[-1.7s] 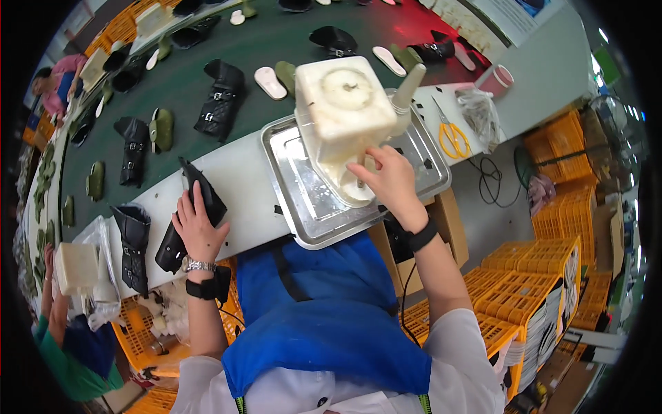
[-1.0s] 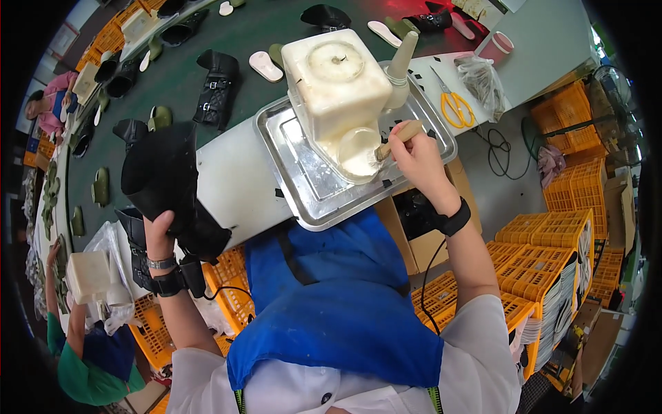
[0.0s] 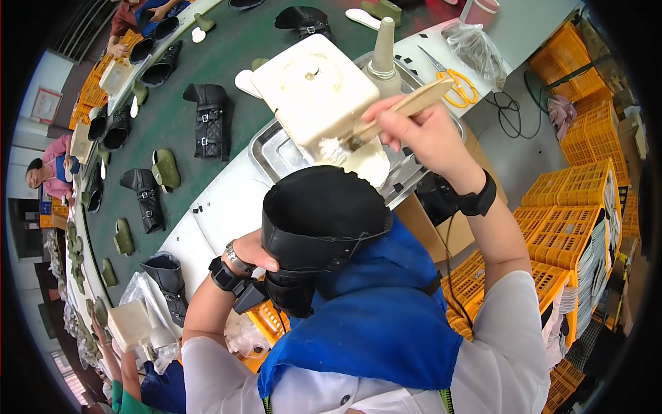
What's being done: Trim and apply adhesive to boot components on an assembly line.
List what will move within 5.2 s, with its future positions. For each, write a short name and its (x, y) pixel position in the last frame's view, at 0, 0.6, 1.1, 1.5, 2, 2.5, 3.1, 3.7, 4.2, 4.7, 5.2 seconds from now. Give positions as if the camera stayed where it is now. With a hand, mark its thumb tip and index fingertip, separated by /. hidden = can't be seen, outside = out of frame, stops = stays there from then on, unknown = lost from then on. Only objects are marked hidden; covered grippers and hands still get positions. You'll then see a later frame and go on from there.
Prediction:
black buckled boot upper: (316, 236) (312, 228) (304, 230) (293, 210) (279, 214) (257, 212) (246, 221) (235, 215) (234, 223) (192, 232) (217, 240)
wooden-handled glue brush: (391, 117) (385, 137) (365, 129) (353, 136) (336, 148) (322, 183) (305, 171) (299, 229) (292, 222) (379, 156) (365, 175)
left hand: (268, 269)/(307, 234) (287, 296)/(300, 243) (297, 294)/(299, 239) (307, 256)/(273, 208) (298, 243)/(276, 208) (282, 239)/(244, 208) (265, 240)/(244, 221) (250, 230)/(235, 221) (254, 239)/(238, 227) (163, 246)/(180, 213) (203, 264)/(217, 222)
right hand: (384, 111)/(370, 113) (366, 152)/(364, 148) (345, 138)/(343, 136) (332, 147)/(347, 153) (320, 161)/(333, 163) (305, 193)/(309, 187) (289, 182)/(291, 176) (283, 240)/(284, 240) (283, 224)/(282, 220) (362, 160)/(361, 154) (356, 183)/(361, 176)

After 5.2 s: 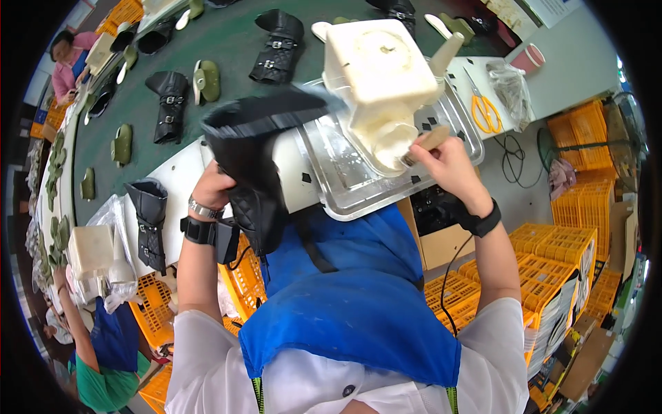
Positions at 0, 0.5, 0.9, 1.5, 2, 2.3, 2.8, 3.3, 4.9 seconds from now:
black buckled boot upper: (253, 160) (332, 202) (339, 207) (336, 211) (332, 213) (333, 210) (311, 192) (196, 169) (237, 193)
wooden-handled glue brush: (422, 147) (427, 102) (398, 135) (390, 120) (406, 122) (384, 116) (439, 116) (411, 142) (391, 137)
left hand: (231, 179)/(255, 145) (291, 221)/(322, 185) (293, 231)/(322, 188) (295, 236)/(318, 197) (292, 234)/(311, 195) (292, 235)/(312, 194) (275, 225)/(286, 172) (203, 199)/(183, 176) (226, 245)/(201, 214)
right hand: (414, 150)/(415, 148) (425, 94)/(411, 100) (380, 144)/(382, 140) (374, 131)/(375, 133) (391, 139)/(391, 136) (364, 130)/(361, 129) (422, 121)/(416, 122) (403, 148)/(406, 144) (286, 254)/(294, 248)

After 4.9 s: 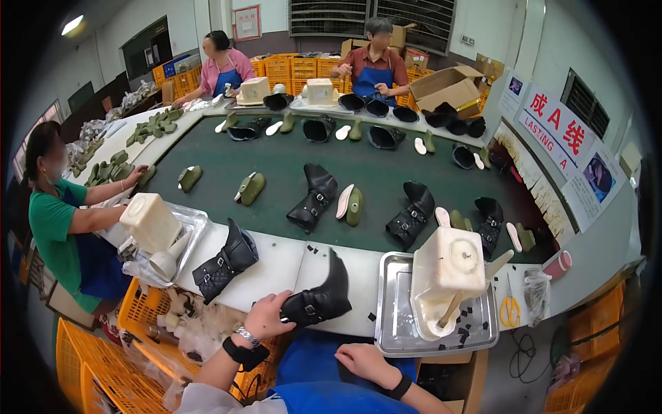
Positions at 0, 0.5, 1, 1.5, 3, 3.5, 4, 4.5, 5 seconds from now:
black buckled boot upper: (319, 297) (204, 161) (216, 179) (225, 184) (227, 185) (227, 185) (227, 185) (227, 185) hidden
left hand: (294, 325)/(291, 293) (197, 185)/(190, 178) (218, 182)/(207, 176) (222, 197)/(214, 186) unknown
right hand: (336, 356)/(341, 356) (308, 333)/(310, 312) (306, 336)/(301, 312) (305, 334)/(300, 311) unknown

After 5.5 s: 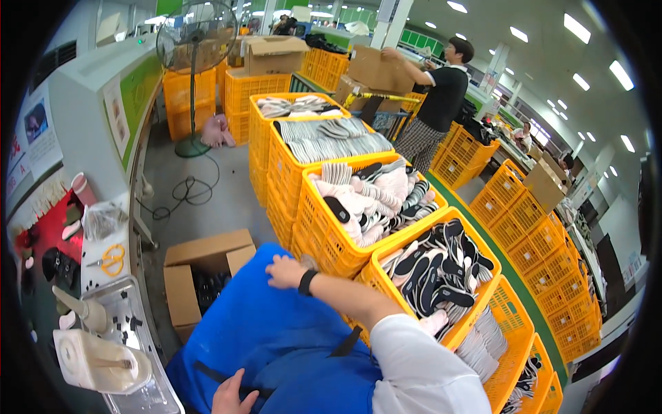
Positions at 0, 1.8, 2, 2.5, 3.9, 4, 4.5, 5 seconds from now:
cardboard box: (207, 279) (224, 278) (225, 283) (213, 281) stops
bunch of black boot uppers: hidden (219, 292) (219, 292) (211, 298) (205, 301) (206, 300) (208, 301) (208, 287)
left hand: (256, 392)/(241, 369) (216, 324)/(205, 317) (208, 318)/(197, 308) (200, 304)/(185, 308) (194, 302)/(185, 307) (197, 302)/(192, 308) (197, 307)/(196, 314) (206, 297)/(207, 301)
right hand: (269, 279)/(266, 270) (264, 259)/(265, 259) (258, 273)/(260, 276) (220, 301)/(230, 303) (218, 297)/(230, 298) (217, 298)/(228, 301) (221, 288)/(225, 301) (219, 287)/(221, 295)

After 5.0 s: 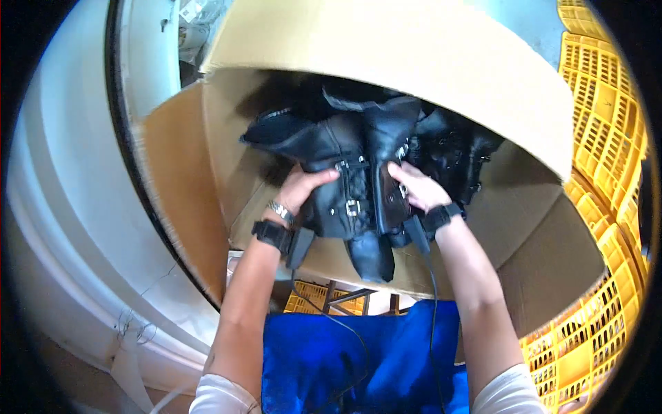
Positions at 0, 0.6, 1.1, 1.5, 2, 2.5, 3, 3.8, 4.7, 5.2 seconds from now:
bunch of black boot uppers: (352, 171) hidden hidden outside outside outside (236, 401) outside stops
stool with brown woven seat: outside outside outside outside outside outside outside outside outside (319, 399)
right hand: (385, 167)/(377, 164) outside outside outside outside outside (230, 412)/(225, 395) outside outside outside

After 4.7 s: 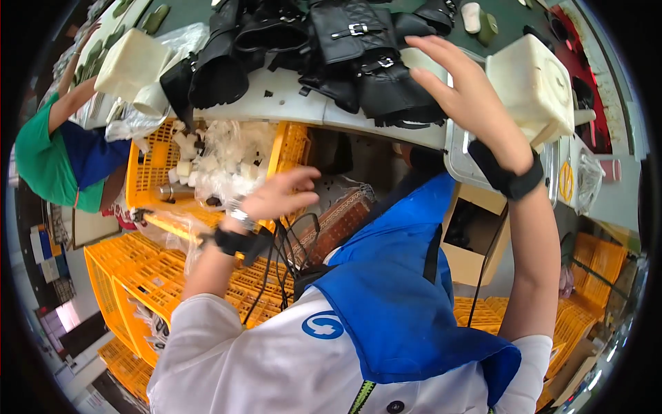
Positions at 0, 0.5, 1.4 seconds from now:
stool with brown woven seat: (331, 223) (338, 217) (354, 258)
left hand: (312, 203)/(317, 176) (333, 225)/(326, 213) (327, 290)/(309, 273)
right hand: (419, 76)/(413, 44) (504, 307)/(511, 296) (505, 307)/(502, 296)

